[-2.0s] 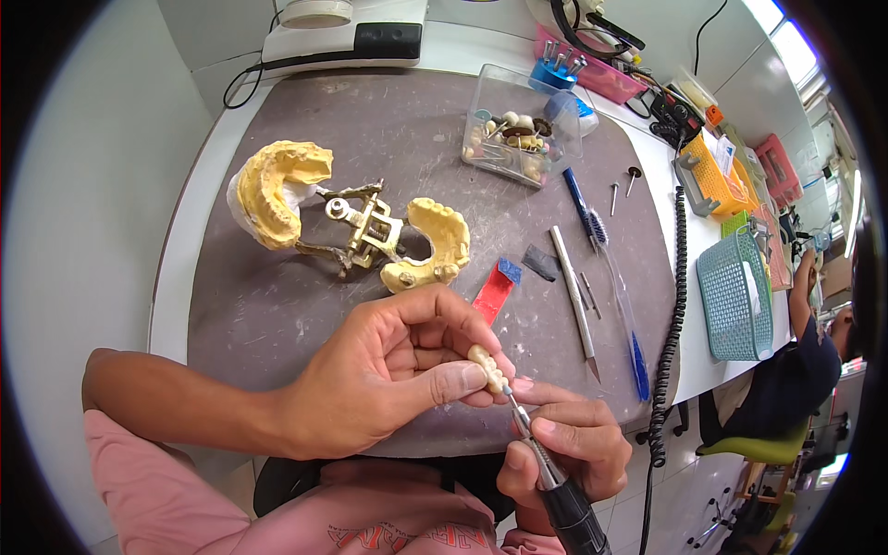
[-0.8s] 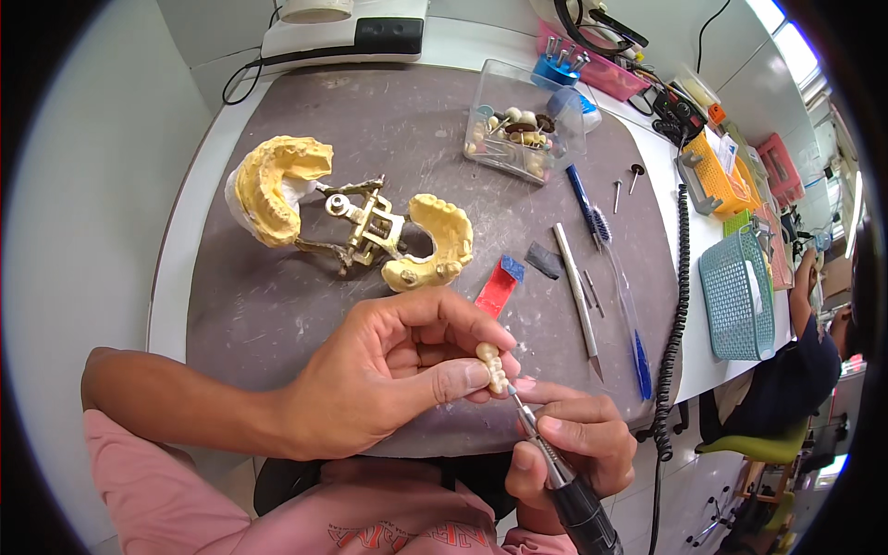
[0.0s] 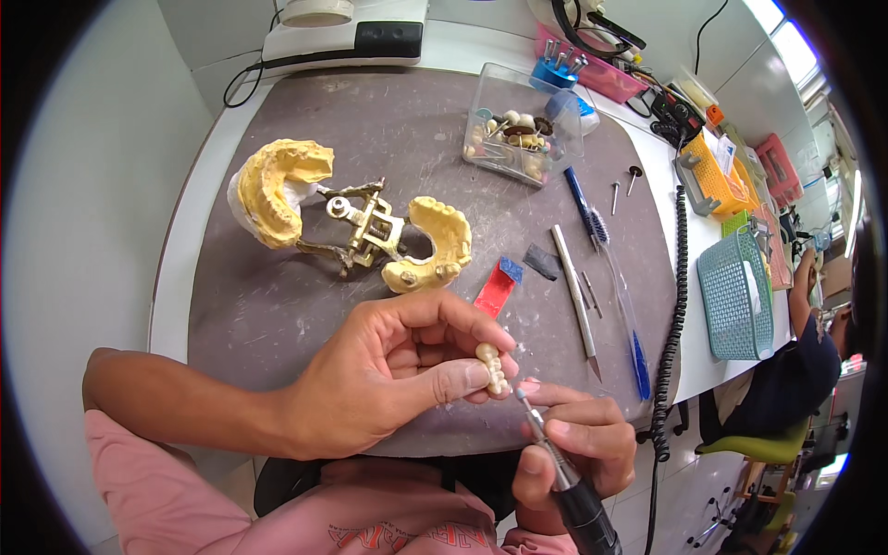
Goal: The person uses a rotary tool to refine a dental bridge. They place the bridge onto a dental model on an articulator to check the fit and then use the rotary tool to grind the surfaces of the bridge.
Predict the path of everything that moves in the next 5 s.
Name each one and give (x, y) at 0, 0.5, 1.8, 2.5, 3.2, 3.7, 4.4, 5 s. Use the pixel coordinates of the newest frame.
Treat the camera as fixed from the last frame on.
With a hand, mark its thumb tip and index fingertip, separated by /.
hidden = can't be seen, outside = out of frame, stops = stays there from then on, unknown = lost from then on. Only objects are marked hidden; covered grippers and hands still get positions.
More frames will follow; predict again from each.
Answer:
small ivory dental bridge: (491, 368) hidden (532, 358) (554, 339) (562, 345) (546, 347) (524, 349) (531, 350)
black rotary handpiece with coiled cord: (579, 504) (682, 442) (651, 248) (650, 257) stops
clear and blue toothbrush: (622, 298) (622, 298) (622, 298) (624, 370) (602, 352) (644, 321) (631, 295) (631, 295)
left hand: (487, 379)/(507, 346) (428, 369)/(469, 352) (531, 362)/(540, 340) (555, 346)/(564, 325) (565, 352)/(567, 337) (532, 394)/(547, 387) (480, 340)/(527, 334) (427, 502)/(460, 494)
right hand: (507, 442)/(548, 423) (632, 401)/(618, 396) (647, 295)/(665, 281) (617, 406)/(626, 378) (582, 412)/(613, 369) (648, 369)/(663, 320) unknown

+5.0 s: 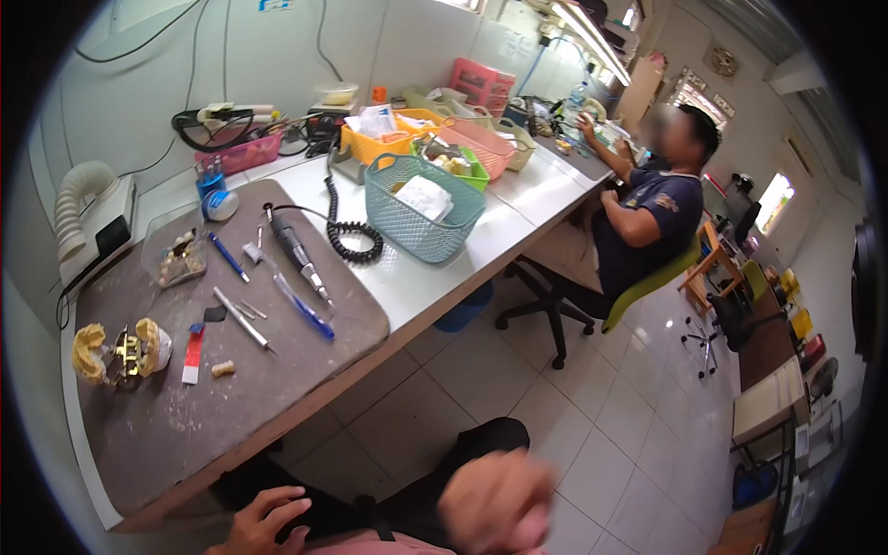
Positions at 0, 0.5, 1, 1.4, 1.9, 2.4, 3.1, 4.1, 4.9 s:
left hand: (306, 531)/(306, 506) (318, 527)/(308, 495) (260, 536)/(242, 510) (257, 523)/(241, 496) (255, 516)/(239, 489) (250, 516)/(235, 488) (265, 528)/(253, 503) outside/(583, 550) (256, 509)/(268, 496)
right hand: (542, 523)/(501, 527) (606, 525)/(688, 430) (495, 542)/(509, 526) outside (517, 518)/(525, 509) (503, 506)/(510, 493) (473, 460)/(485, 457) (411, 409)/(414, 393) (477, 488)/(484, 468)

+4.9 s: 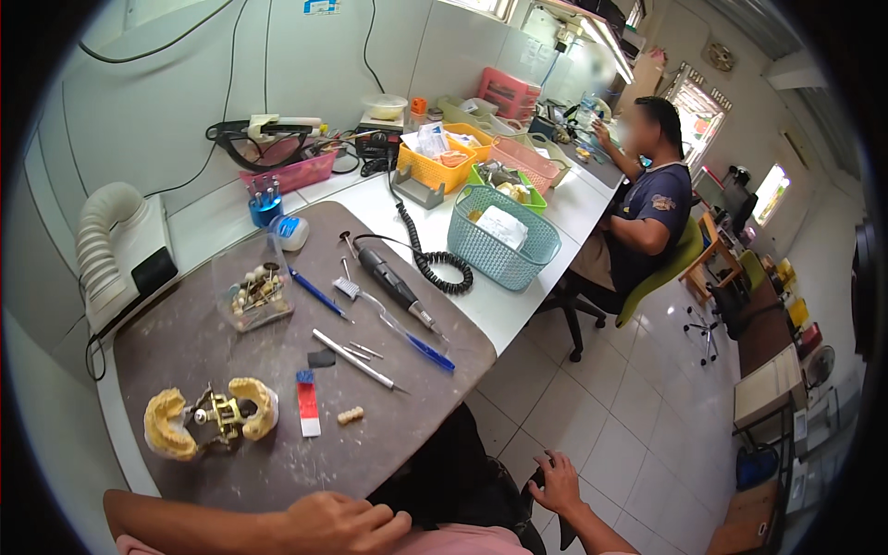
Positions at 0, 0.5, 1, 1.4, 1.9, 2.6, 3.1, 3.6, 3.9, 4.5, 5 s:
left hand: (385, 535)/(401, 521) (400, 552)/(402, 518) (393, 540)/(403, 520) (390, 535)/(400, 517) (393, 529)/(383, 516) (388, 519)/(390, 503) (384, 524)/(387, 508) (385, 500)/(384, 488) stops
right hand: (532, 477)/(538, 459) (533, 475)/(537, 460) (533, 471)/(537, 456) (532, 471)/(536, 456) (530, 470)/(533, 454) (527, 468)/(534, 454) (400, 494)/(390, 473) outside/(477, 545) (546, 544)/outside (549, 547)/(536, 531) (564, 522)/(570, 505)

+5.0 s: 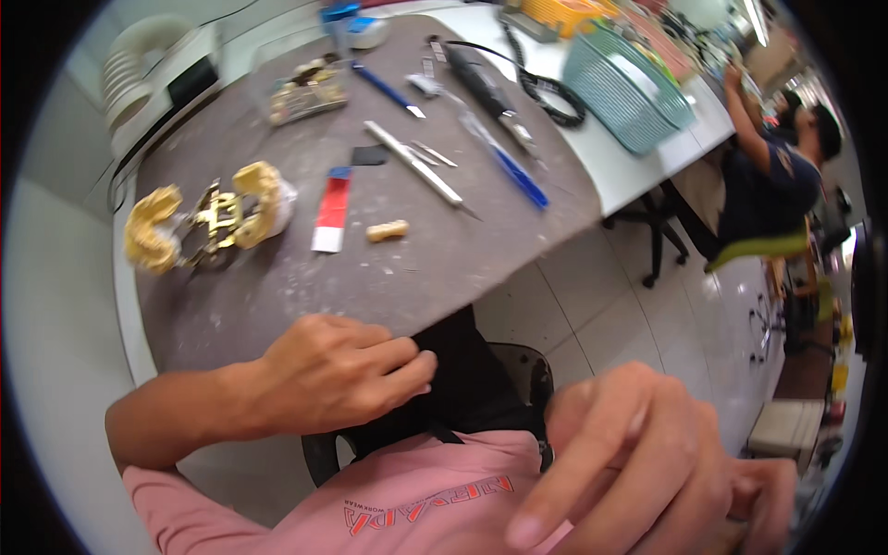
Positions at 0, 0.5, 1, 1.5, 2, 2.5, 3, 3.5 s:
small ivory dental bridge: (387, 230) (381, 238) (437, 135) (300, 96) (299, 167) (302, 169) stops
metal articulator with yellow dental models: (216, 218) (216, 218) (213, 223) (259, 170) (230, 175) (251, 171) stops
left hand: (408, 382)/(414, 359) (184, 307)/(108, 266) (194, 259)/(136, 195) (238, 209)/(186, 149) (225, 211)/(134, 144) (313, 199)/(289, 159) (307, 195)/(293, 180) (304, 198)/(291, 173)
right hand: (725, 537)/(753, 502) (404, 238)/(399, 218) (450, 131)/(452, 129) (329, 85)/(316, 78) (316, 158)/(308, 146) (326, 164)/(312, 152) (325, 165)/(315, 150) (345, 177)/(301, 91)

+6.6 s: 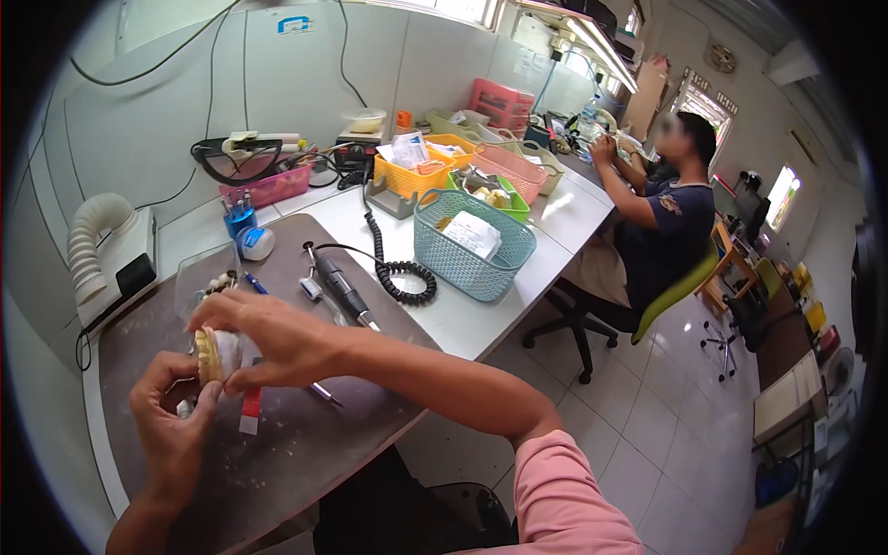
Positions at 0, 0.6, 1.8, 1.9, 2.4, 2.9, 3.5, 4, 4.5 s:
metal articulator with yellow dental models: (198, 375) (172, 387) (179, 376) stops
left hand: (214, 387)/(203, 373) (210, 415)/(199, 395) (219, 437)/(214, 390) stops
right hand: (235, 388)/(199, 323) outside unknown

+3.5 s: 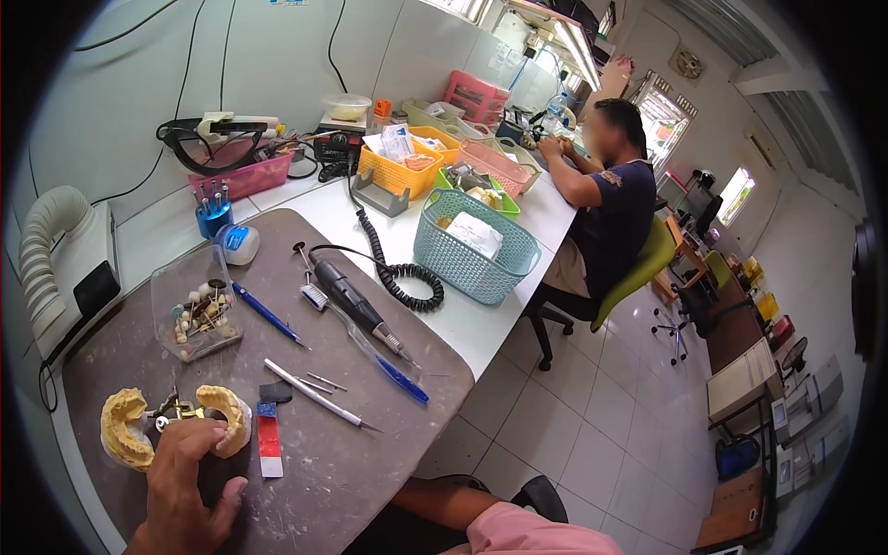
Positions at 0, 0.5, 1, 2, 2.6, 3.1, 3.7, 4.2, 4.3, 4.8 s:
left hand: (231, 486)/(216, 437) (232, 486)/(216, 437) (232, 484)/(217, 434) (239, 467)/(205, 407) (248, 444)/(208, 389) (244, 445)/(219, 417) (234, 432)/(223, 418) (243, 438)/(225, 418) (243, 442)/(219, 410) (163, 463)/(120, 381)

